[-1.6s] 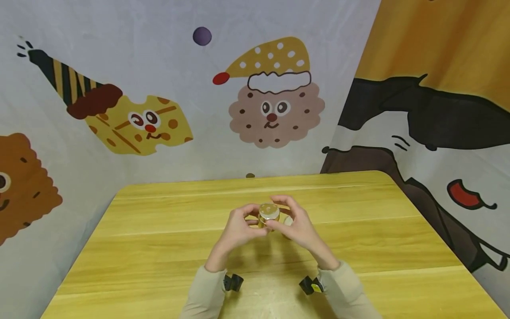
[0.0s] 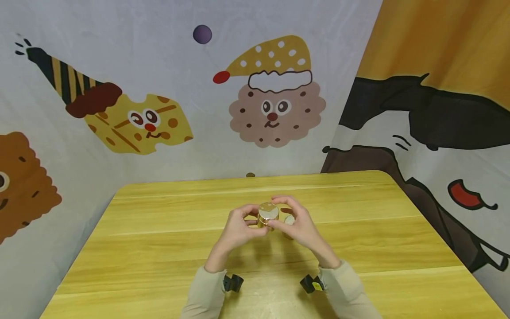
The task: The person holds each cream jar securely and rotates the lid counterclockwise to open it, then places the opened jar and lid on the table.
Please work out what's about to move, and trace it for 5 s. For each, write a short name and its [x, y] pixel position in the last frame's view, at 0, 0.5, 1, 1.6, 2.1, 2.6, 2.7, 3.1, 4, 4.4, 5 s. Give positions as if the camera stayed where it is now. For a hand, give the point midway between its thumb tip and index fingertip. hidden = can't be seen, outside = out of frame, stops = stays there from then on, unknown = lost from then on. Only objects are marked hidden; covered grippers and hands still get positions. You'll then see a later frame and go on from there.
gold cream jar: [268, 219] [267, 219] [266, 219] [266, 219] [266, 220] [266, 222] [266, 222] [266, 222] [258, 220] [252, 220] [246, 220]
gold jar lid with white lining: [269, 210] [268, 210] [267, 210] [267, 211] [267, 211] [267, 212] [267, 212] [269, 210] [285, 208] [298, 209] [317, 212]
left hand: [269, 221] [269, 221] [268, 221] [268, 222] [268, 222] [267, 223] [268, 224] [268, 225] [260, 223] [253, 223] [247, 223]
right hand: [272, 213] [272, 210] [271, 211] [269, 213] [270, 213] [270, 213] [270, 214] [272, 212] [288, 209] [301, 210] [323, 216]

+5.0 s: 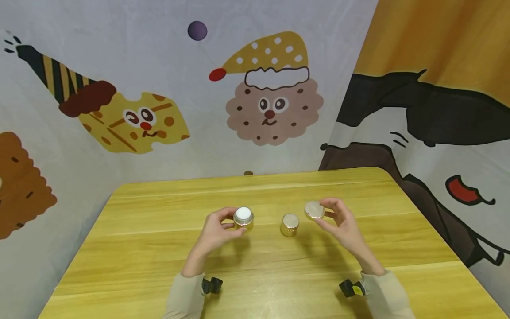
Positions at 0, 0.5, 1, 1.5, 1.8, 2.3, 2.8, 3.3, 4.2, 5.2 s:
gold jar lid with white lining: [315, 210] [321, 210] [324, 210] [326, 209] [328, 208] [329, 208] [329, 209] [332, 210] [334, 216] [328, 231]
right hand: [321, 213] [329, 215] [331, 214] [332, 214] [333, 211] [333, 209] [335, 211] [335, 209] [331, 216] [326, 231]

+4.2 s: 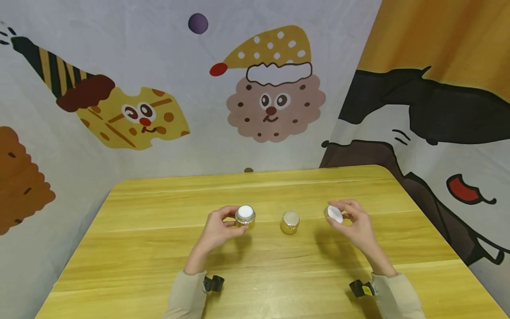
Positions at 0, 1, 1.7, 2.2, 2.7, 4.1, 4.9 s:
gold cream jar: [245, 217] [244, 217] [245, 217] [246, 217] [245, 218] [239, 228] [237, 232]
gold jar lid with white lining: [335, 214] [329, 229] [329, 235] stops
right hand: [332, 214] [326, 229] [326, 235] stops

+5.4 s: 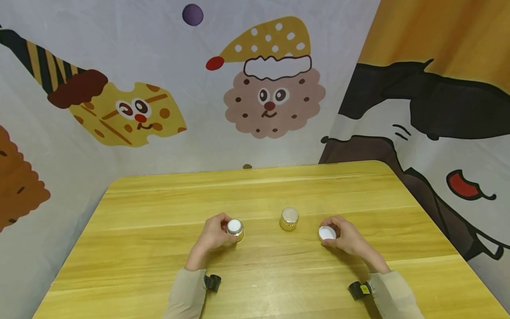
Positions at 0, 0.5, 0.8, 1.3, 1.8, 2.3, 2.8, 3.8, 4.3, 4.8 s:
gold cream jar: [289, 219] [289, 219] [289, 219] [289, 219] [289, 219] [289, 219] [289, 219] [287, 218] [282, 218] [276, 210]
gold jar lid: [290, 214] [290, 214] [290, 214] [290, 214] [290, 214] [290, 214] [290, 214] [289, 214] [284, 213] [277, 205]
left hand: [236, 234] [237, 232] [249, 218] [266, 214] [280, 216] [285, 218] [290, 220] [291, 222] [287, 220] [279, 211]

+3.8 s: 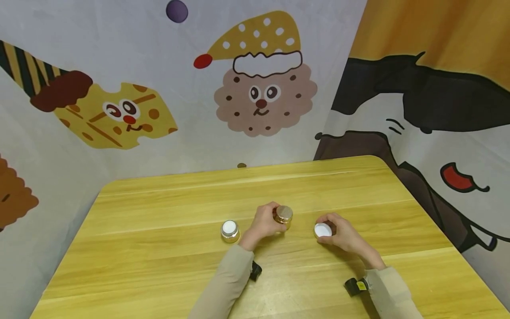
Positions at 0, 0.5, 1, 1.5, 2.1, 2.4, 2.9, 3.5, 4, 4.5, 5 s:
gold cream jar: [282, 217] [277, 216] [271, 209] [264, 206] [261, 204] [262, 204] [262, 204] [262, 204] [264, 206] stops
gold jar lid: [284, 213] [278, 212] [271, 204] [264, 199] [262, 198] [262, 197] [262, 197] [263, 199] [264, 201] stops
left hand: [286, 220] [282, 219] [273, 211] [266, 208] [263, 205] [264, 206] [264, 206] [265, 206] [266, 208] stops
right hand: [320, 233] [320, 233] [320, 233] [319, 233] [318, 232] [308, 217] [288, 204] [271, 202] [266, 204] stops

